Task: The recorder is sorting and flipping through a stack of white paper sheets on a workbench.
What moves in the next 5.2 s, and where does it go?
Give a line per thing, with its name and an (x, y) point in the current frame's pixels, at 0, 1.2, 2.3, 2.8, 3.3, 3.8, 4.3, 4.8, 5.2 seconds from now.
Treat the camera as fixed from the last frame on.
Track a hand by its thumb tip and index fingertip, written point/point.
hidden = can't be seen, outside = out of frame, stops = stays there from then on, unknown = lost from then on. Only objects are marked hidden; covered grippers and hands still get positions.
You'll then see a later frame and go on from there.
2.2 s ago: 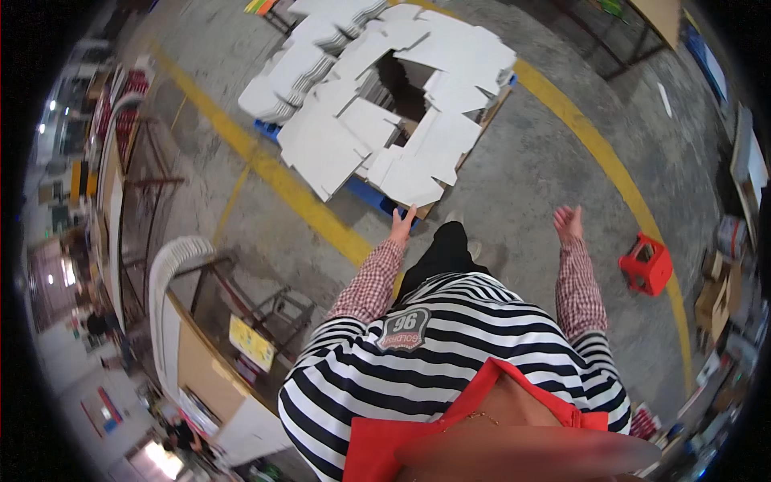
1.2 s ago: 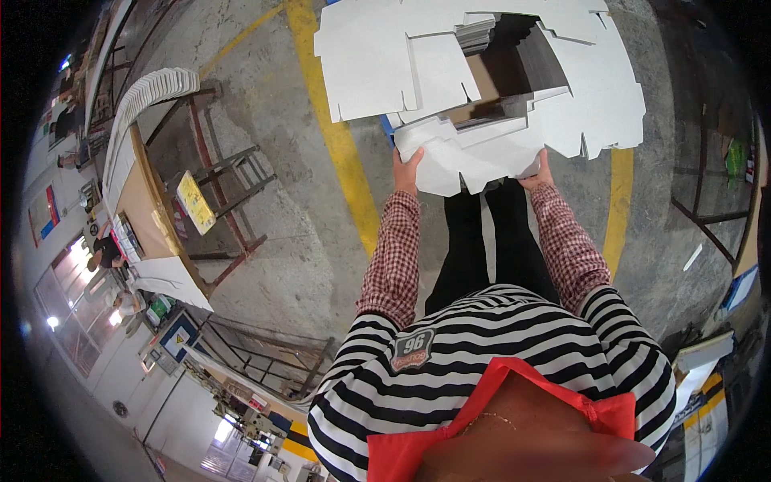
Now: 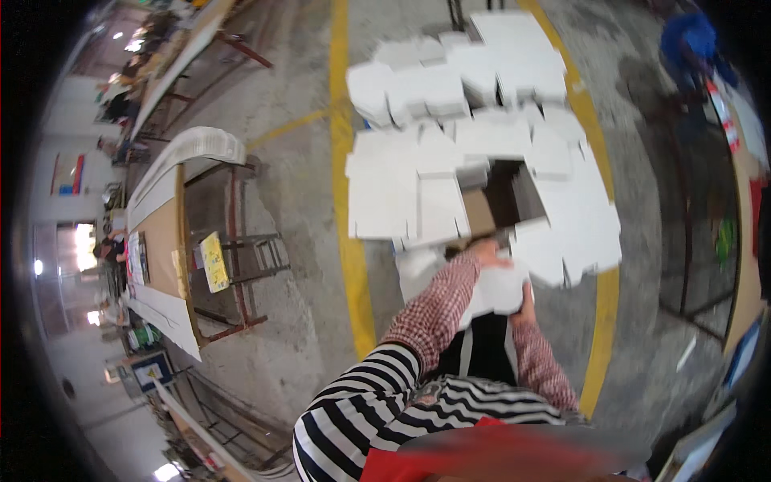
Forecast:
stack of white die-cut cardboard sheets: (504, 280) (531, 285) (470, 393) (389, 458) outside outside outside outside outside
left hand: (512, 269)/(496, 250) (532, 286)/(524, 270) (474, 424)/(445, 404) outside outside outside outside outside outside
right hand: (529, 281)/(517, 274) (601, 266)/(580, 255) (480, 350)/(483, 328) (336, 418)/(342, 411) outside outside outside outside outside

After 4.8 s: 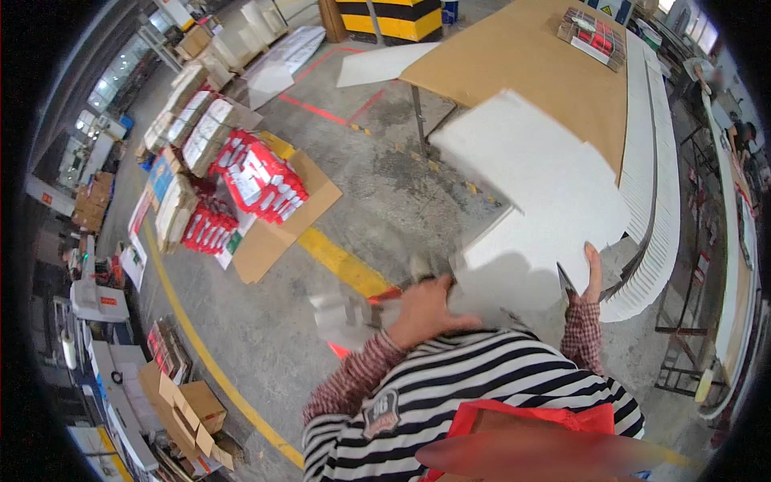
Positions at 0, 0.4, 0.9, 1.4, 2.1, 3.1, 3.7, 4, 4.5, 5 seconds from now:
stack of white die-cut cardboard sheets: (488, 289) (469, 171) (436, 119) (427, 101) (447, 41) (503, 34) (520, 19) stops
left hand: (476, 321)/(449, 284) (445, 158)/(435, 147) (411, 97)/(415, 98) (404, 71)/(412, 74) (431, 17)/(441, 26) (497, 14)/(506, 22) (514, 5)/(523, 14) (524, 6)/(531, 14) (526, 2)/(534, 12) (529, 16)/(542, 20)
right hand: (589, 247)/(578, 238) (545, 170)/(537, 168) (496, 145)/(489, 147) (467, 136)/(464, 140) (471, 57)/(474, 66) (513, 50)/(510, 60) (527, 30)/(524, 38) (524, 32)/(520, 39) (515, 22)/(514, 30) (504, 18)/(502, 23)

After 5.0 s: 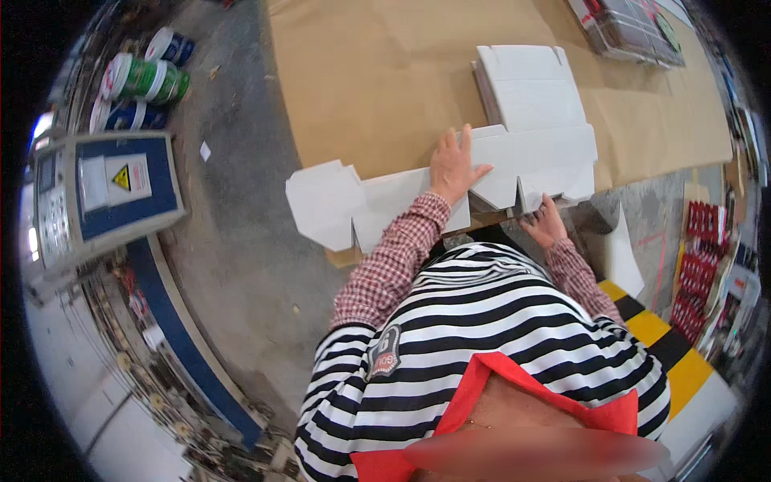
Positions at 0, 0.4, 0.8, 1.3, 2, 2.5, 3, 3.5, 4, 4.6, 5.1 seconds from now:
stack of white die-cut cardboard sheets: (488, 171) (489, 164) (482, 158) (491, 147) (528, 147) (523, 156) (503, 161) (513, 156) (497, 192) (490, 192) (498, 177)
left hand: (488, 165)/(465, 129) (470, 98)/(448, 89) (474, 74)/(467, 83) (475, 66)/(468, 74) (587, 158)/(535, 92) (585, 194)/(554, 107) (399, 208)/(369, 162) (409, 193)/(384, 167) (451, 227)/(423, 200) (301, 237)/(299, 229) (322, 233)/(320, 221)
right hand: (550, 197)/(537, 198) (574, 101)/(573, 105) (547, 79)/(540, 98) (568, 73)/(555, 94) (631, 153)/(631, 111) unknown

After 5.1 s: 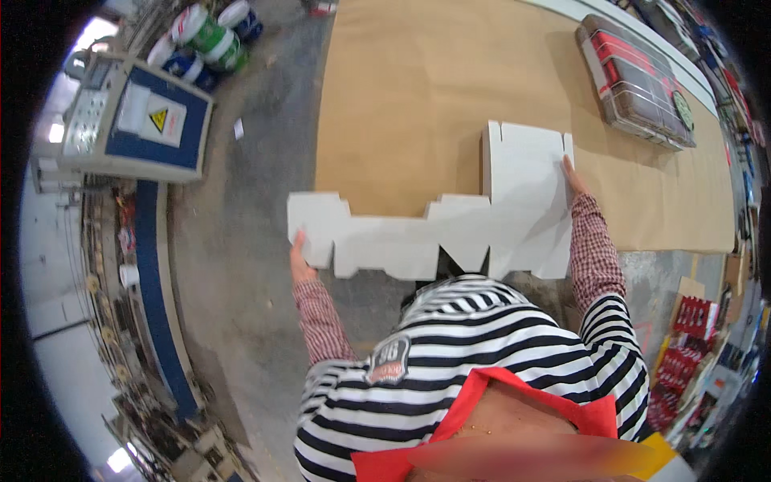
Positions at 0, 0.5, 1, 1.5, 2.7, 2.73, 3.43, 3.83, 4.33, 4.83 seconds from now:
stack of white die-cut cardboard sheets: (460, 229) (449, 226) (486, 233) (483, 237) (488, 243) (491, 243) (477, 237) stops
left hand: (300, 232)/(306, 226) (300, 228)/(297, 222) (462, 284)/(421, 267) (462, 303)/(397, 251) (407, 287)/(380, 266) (423, 293)/(395, 269) (316, 254)/(315, 237) (346, 259)/(308, 243) (342, 267)/(305, 248) (319, 243)/(299, 233)
right hand: (562, 158)/(568, 171) (467, 251)/(453, 222) (462, 249)/(452, 221) (474, 244)/(464, 219) (500, 250)/(489, 222) (502, 249)/(491, 221) (509, 250)/(499, 222) stops

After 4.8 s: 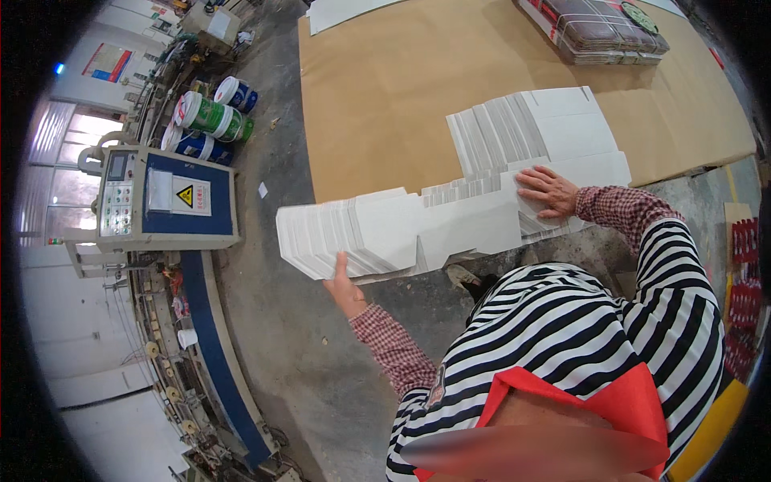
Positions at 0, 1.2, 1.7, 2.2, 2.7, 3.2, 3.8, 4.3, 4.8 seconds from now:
left hand: (345, 254)/(328, 250) (348, 254)/(340, 251) (333, 254)/(320, 248) (341, 250)/(329, 246) (329, 254)/(324, 247) (336, 249)/(340, 246) (347, 250)/(332, 244) (346, 251)/(333, 247) (336, 265)/(331, 249)
right hand: (540, 216)/(522, 191) (543, 215)/(526, 189) (544, 213)/(526, 186) (546, 212)/(529, 187) (549, 212)/(532, 186) (537, 204)/(535, 181) (535, 201)/(534, 177) (539, 208)/(536, 182) (542, 201)/(540, 178)

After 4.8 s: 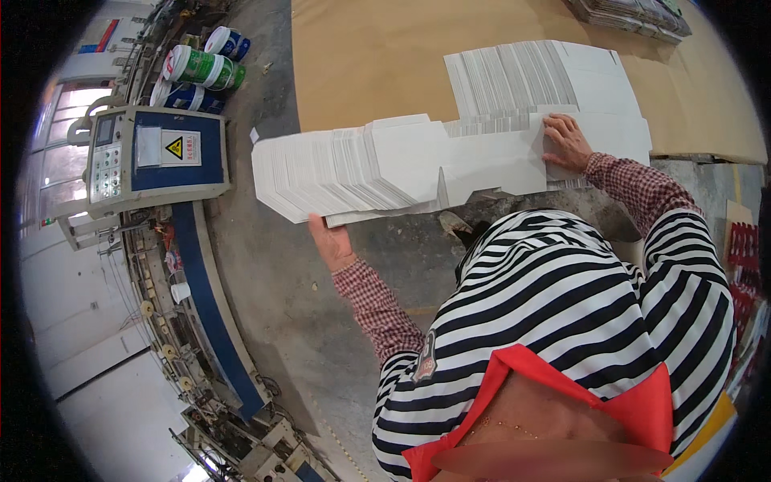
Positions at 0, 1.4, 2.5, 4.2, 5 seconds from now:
left hand: (317, 211)/(313, 194) (357, 196)/(355, 192) (350, 195)/(357, 186) (363, 187)/(361, 186) (352, 191)/(345, 192)

